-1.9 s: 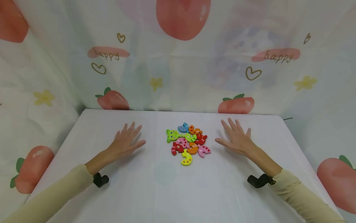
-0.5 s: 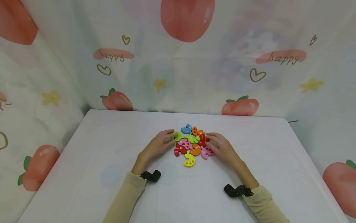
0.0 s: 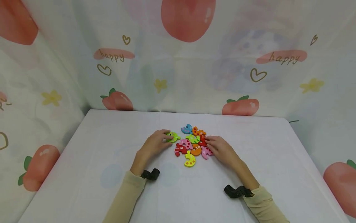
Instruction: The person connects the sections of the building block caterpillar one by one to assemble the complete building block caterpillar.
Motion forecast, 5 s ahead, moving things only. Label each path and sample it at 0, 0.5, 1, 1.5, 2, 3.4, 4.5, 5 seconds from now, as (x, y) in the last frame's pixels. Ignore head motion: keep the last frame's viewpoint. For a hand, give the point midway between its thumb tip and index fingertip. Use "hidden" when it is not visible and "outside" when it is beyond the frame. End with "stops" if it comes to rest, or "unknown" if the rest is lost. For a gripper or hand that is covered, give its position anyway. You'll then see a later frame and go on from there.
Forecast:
green caterpillar head block: (174, 137) (156, 134) (145, 133) stops
red dotted caterpillar segment: (203, 141) (209, 141) (212, 141) (210, 136) (172, 136) (151, 134) stops
left hand: (179, 141) (161, 136) (151, 135) (152, 132) stops
right hand: (211, 143) (217, 145) (218, 146) (214, 137) (176, 136) (156, 134) stops

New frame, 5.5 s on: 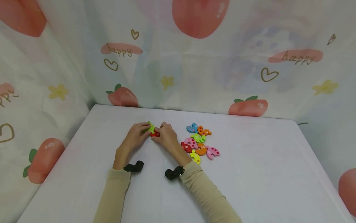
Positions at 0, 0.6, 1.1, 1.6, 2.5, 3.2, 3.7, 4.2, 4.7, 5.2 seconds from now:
right hand: (159, 133) (177, 133) (208, 134) (211, 131) (207, 130) (211, 129) stops

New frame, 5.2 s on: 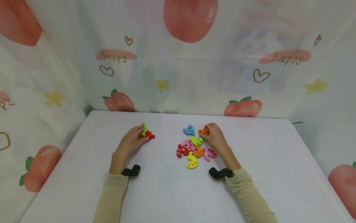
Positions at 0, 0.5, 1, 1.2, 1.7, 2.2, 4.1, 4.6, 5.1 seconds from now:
orange dotted caterpillar segment: (204, 131) (202, 128) (183, 134) (183, 135) (170, 134) (155, 135) stops
right hand: (208, 130) (205, 127) (188, 134) (187, 135) (174, 133) (158, 135) stops

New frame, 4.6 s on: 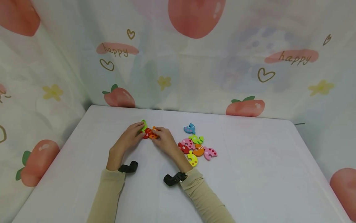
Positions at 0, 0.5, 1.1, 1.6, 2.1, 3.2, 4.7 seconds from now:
right hand: (159, 134) (159, 135) (167, 127) (175, 129) (190, 138) (213, 155) (216, 147)

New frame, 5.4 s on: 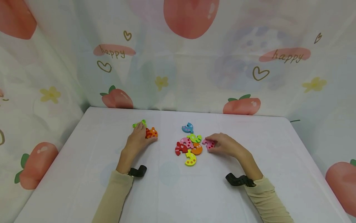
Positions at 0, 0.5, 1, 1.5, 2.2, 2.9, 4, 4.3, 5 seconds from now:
pink dotted caterpillar segment: (209, 144) (209, 143) (209, 142) (208, 139) (201, 137) (186, 132) (155, 127) stops
right hand: (213, 145) (213, 144) (213, 144) (212, 140) (205, 138) (190, 133) (160, 127) stops

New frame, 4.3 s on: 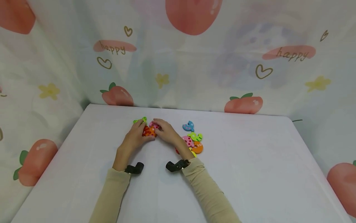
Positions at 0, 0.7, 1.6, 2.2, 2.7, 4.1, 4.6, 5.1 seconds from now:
right hand: (160, 125) (160, 126) (174, 115) (188, 123) (201, 122) (201, 126) (202, 127) (202, 132)

